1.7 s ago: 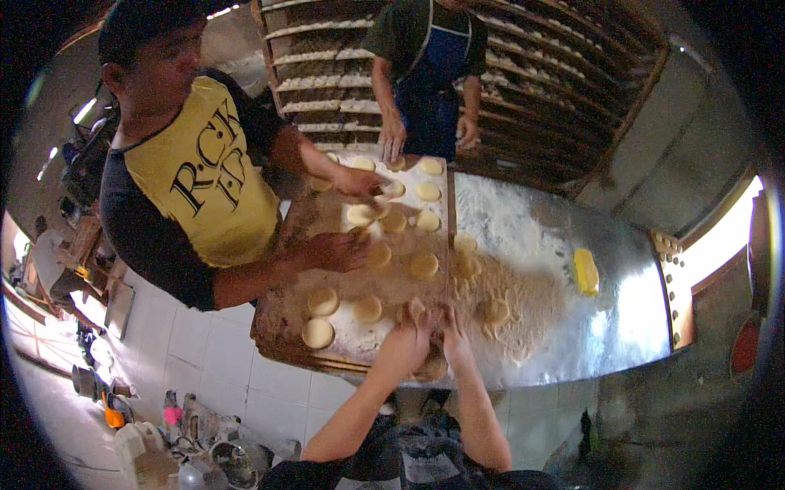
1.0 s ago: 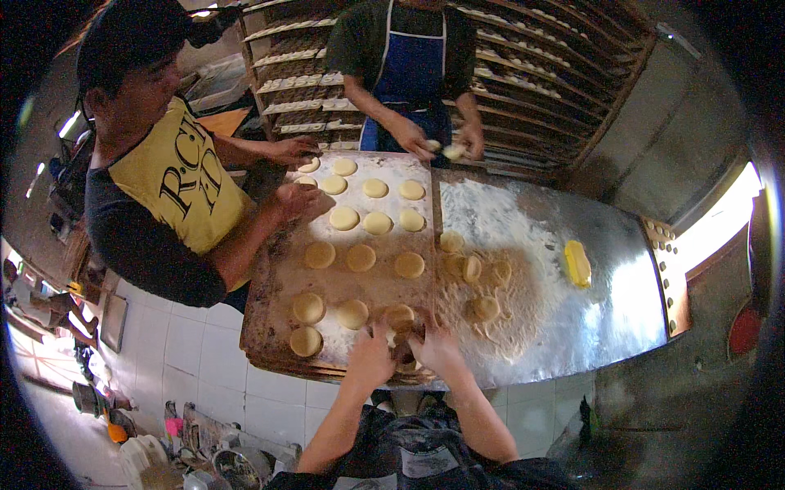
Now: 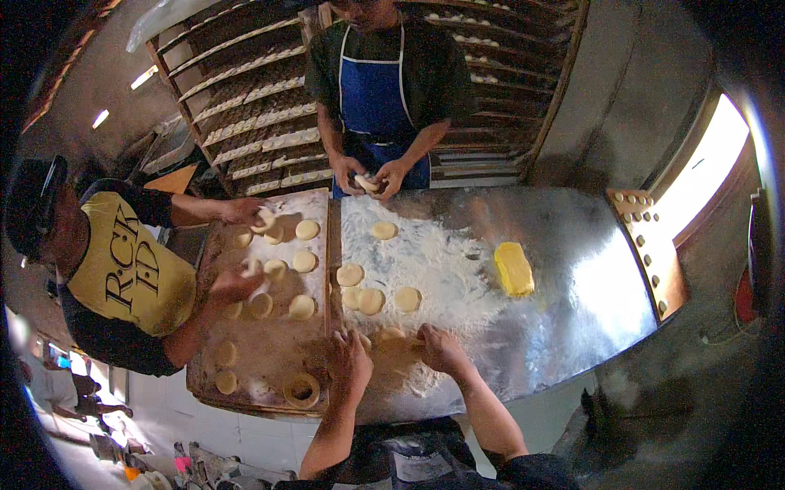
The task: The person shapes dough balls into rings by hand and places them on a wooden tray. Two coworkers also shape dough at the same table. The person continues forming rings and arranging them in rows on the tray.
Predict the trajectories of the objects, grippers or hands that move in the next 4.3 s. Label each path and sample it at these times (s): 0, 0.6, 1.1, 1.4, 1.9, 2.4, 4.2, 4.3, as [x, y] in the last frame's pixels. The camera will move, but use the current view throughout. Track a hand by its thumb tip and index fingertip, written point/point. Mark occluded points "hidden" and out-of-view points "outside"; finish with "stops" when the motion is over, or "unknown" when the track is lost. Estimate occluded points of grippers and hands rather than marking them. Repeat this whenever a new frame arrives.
dough piece: [390, 339] [414, 336] [366, 334] [342, 351] [325, 348] [315, 329] [303, 343] [303, 343]
left hand: [359, 347]/[355, 333] [402, 340]/[394, 329] [378, 348]/[370, 340] [341, 351]/[341, 347] [314, 329]/[315, 322] [311, 312]/[315, 303] [416, 355]/[408, 342] [421, 354]/[411, 342]
right hand: [415, 349]/[419, 336] [412, 332]/[410, 311] [393, 324]/[373, 318] [402, 328]/[356, 318] [337, 320]/[330, 313] [321, 308]/[316, 299] [429, 340]/[433, 324] [430, 342]/[433, 326]

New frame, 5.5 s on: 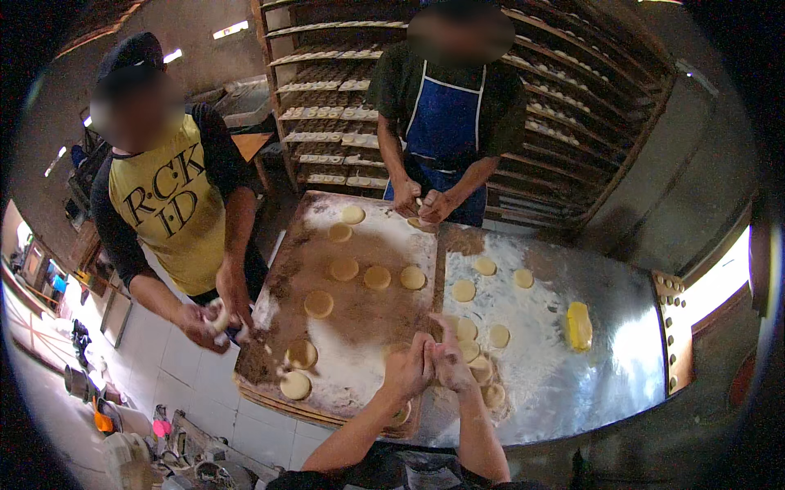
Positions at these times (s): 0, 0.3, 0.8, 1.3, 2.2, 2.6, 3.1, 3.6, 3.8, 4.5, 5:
dough piece: [434, 350] [422, 333] [424, 316] [410, 304] [403, 316] stops
dough piece: [493, 396] [493, 396] [493, 396] [493, 396] [510, 391] [511, 386] [467, 397] [390, 409] [358, 394] [341, 395] [337, 391]
left hand: [429, 341]/[427, 337] [418, 318]/[414, 318] [417, 299]/[416, 295] [392, 302]/[382, 282] [508, 396]/[498, 392] [497, 391]/[502, 369] [463, 399]/[453, 390] [374, 387]/[372, 382] [358, 381]/[356, 376] [330, 370]/[312, 353] [335, 391]/[314, 368]
right hand: [457, 349]/[433, 323] [446, 317]/[427, 303] [442, 299]/[434, 284] [406, 304]/[432, 280] [504, 401]/[516, 376] [513, 390]/[507, 369] [496, 382]/[462, 374] [385, 385]/[383, 364] [376, 379]/[366, 357] [351, 369]/[376, 335] [352, 394]/[348, 352]

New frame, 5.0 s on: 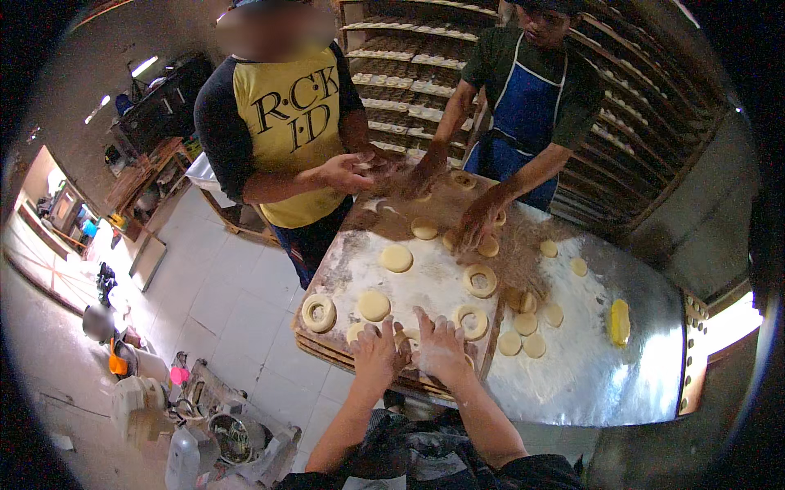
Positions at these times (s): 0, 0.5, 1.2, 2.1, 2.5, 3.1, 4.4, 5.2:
dough piece: [374, 306] [365, 307] [557, 343] [553, 357] [487, 349] [405, 332] [355, 332] [355, 332]
dough piece: [534, 345] [534, 345] hidden hidden hidden hidden [528, 348] [563, 360]
dough piece: [356, 333] [354, 332] [547, 369] stops
left hand: [402, 346]/[385, 320] [369, 333]/[357, 319] [551, 350]/[548, 340] [546, 343]/[542, 332] [477, 334]/[473, 329] [387, 317]/[384, 312] [500, 362]/[500, 344] [551, 360]/[550, 340]
right hand: [417, 352]/[422, 308] [370, 307]/[375, 294] [554, 350]/[558, 335] [561, 343]/[542, 328] [507, 326]/[487, 308] [411, 299]/[394, 292] [524, 344]/[528, 333] [573, 352]/[563, 338]

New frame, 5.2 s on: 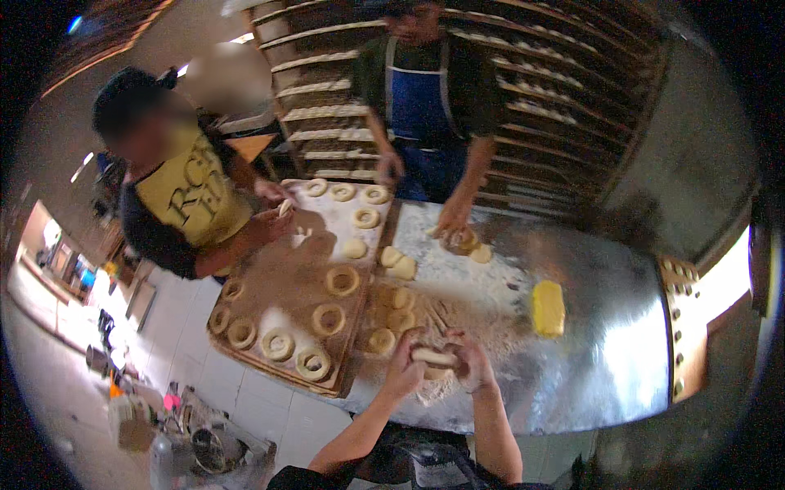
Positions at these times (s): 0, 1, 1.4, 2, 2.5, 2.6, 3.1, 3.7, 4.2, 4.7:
dough piece: [434, 356] [311, 317] [304, 309] [293, 311] stops
dough piece: [381, 341] [381, 341] [381, 341] [381, 341] [381, 341] [386, 343] [406, 350] [419, 364] [341, 320] [314, 276]
left hand: [423, 357]/[418, 336] [315, 309]/[319, 307] [301, 295]/[304, 293] [293, 310]/[290, 286] [290, 323]/[287, 291] [293, 318]/[288, 286] [405, 360]/[402, 345] [410, 348]/[412, 340] [337, 305]/[338, 304] [313, 273]/[315, 275]
right hand: [453, 347]/[446, 333] [335, 301]/[326, 292] [321, 284]/[318, 282] [308, 313]/[321, 278] [393, 347]/[409, 343] [392, 348]/[409, 345] [413, 350]/[429, 327] [436, 335]/[420, 328] [357, 296]/[352, 287] [333, 260]/[331, 261]

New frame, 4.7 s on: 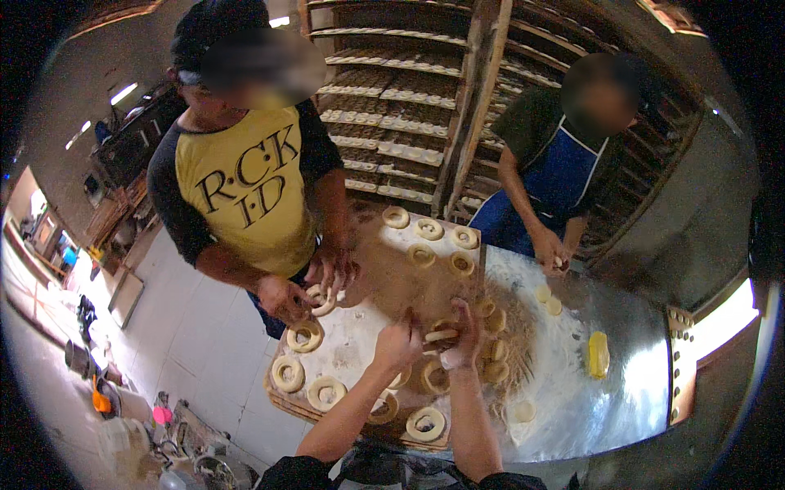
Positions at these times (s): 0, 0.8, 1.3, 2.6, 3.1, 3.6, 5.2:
dough piece: [439, 336] [409, 328] stops
dough piece: [522, 412] [522, 412] [530, 406] [521, 412] [462, 399] [389, 364] [350, 357]
left hand: [422, 326]/[416, 325] [401, 333]/[398, 305] [402, 336]/[395, 311] [511, 414]/[515, 392] [438, 381]/[436, 378] [368, 348]/[367, 346] [386, 364]/[372, 348]
right hand: [447, 313]/[430, 309] [411, 325]/[431, 296] [516, 409]/[530, 395] [534, 408]/[523, 390] [472, 370]/[450, 357] [405, 335]/[372, 326] [486, 379]/[497, 369]

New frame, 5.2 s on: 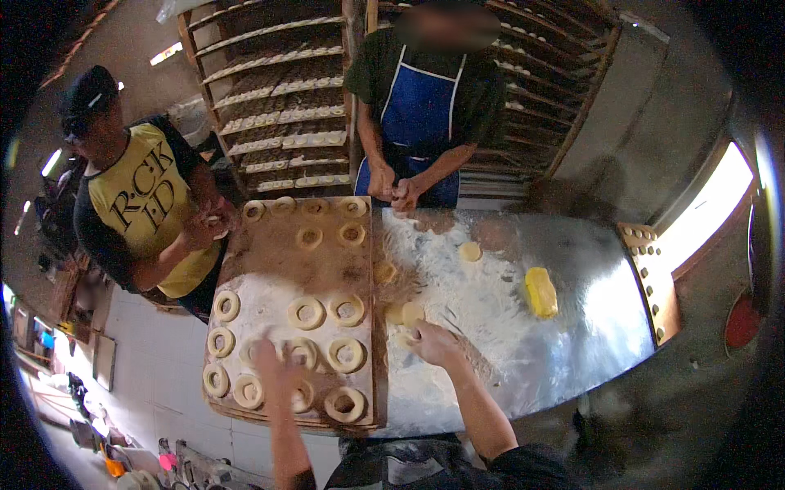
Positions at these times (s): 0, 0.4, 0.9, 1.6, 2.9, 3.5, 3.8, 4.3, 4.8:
dough piece: [406, 334] [468, 355] [461, 375] [373, 366] [253, 310] [260, 310] stops
dough piece: [413, 314] [413, 314] [413, 314] [413, 314] [413, 314] [409, 311] [442, 326] [496, 351] [468, 338]
left hand: [291, 348]/[275, 336] [463, 363]/[455, 354] [446, 369]/[436, 344] [357, 347]/[359, 344] [262, 333]/[258, 317] [349, 331]/[352, 313] [434, 333]/[423, 328] [486, 357]/[482, 351] [452, 335]/[449, 323]
right hand: [411, 340]/[422, 327] [461, 363]/[462, 331] [470, 346]/[442, 335] [405, 336]/[357, 334] [269, 308]/[275, 270] [415, 314]/[420, 299] [440, 329]/[446, 310] [489, 358]/[490, 317] [461, 344]/[458, 325]

